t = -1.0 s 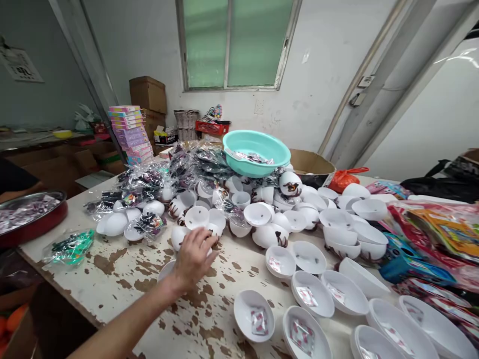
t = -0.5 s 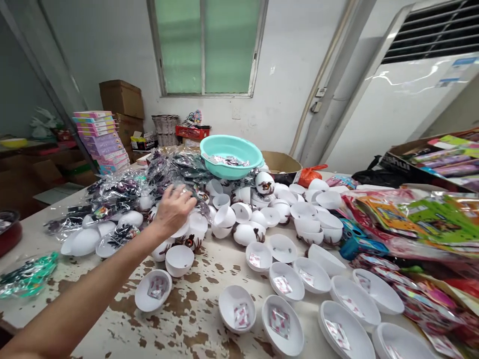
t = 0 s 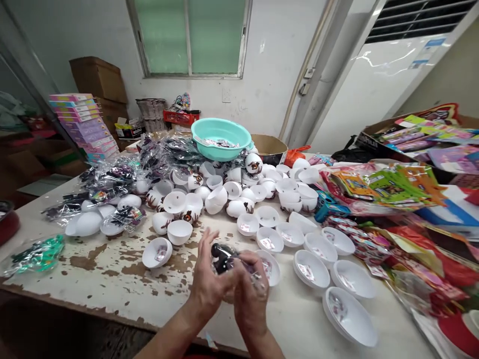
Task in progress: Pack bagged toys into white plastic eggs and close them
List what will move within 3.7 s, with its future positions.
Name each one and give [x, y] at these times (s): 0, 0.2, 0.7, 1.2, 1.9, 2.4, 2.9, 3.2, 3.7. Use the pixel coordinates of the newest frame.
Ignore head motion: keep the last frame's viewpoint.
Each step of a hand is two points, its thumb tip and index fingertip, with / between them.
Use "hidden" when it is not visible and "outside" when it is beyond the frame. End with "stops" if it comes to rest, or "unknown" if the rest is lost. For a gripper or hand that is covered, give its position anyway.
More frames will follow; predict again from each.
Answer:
dark toy in clear plastic bag: [227, 261] [233, 276] [227, 294] [226, 336] [232, 269] [228, 286] [234, 291] [226, 286] hidden
white plastic egg half with small packet: [231, 260] [231, 260] [231, 260] [231, 260] [237, 275] [233, 291] hidden hidden hidden
left hand: [237, 264]/[219, 237] [228, 257]/[224, 263] [227, 268]/[223, 266] [236, 340]/[246, 326] [240, 264]/[238, 270] [239, 278]/[234, 287] [234, 285]/[252, 278] [225, 275]/[237, 272] [236, 281]/[229, 288]
right hand: [242, 258]/[243, 256] [250, 279]/[246, 256] [246, 272]/[234, 261] [227, 289]/[219, 299] [224, 295]/[246, 270] [215, 298]/[225, 267] [215, 292]/[215, 274] [217, 294]/[217, 271] [216, 286]/[214, 269]

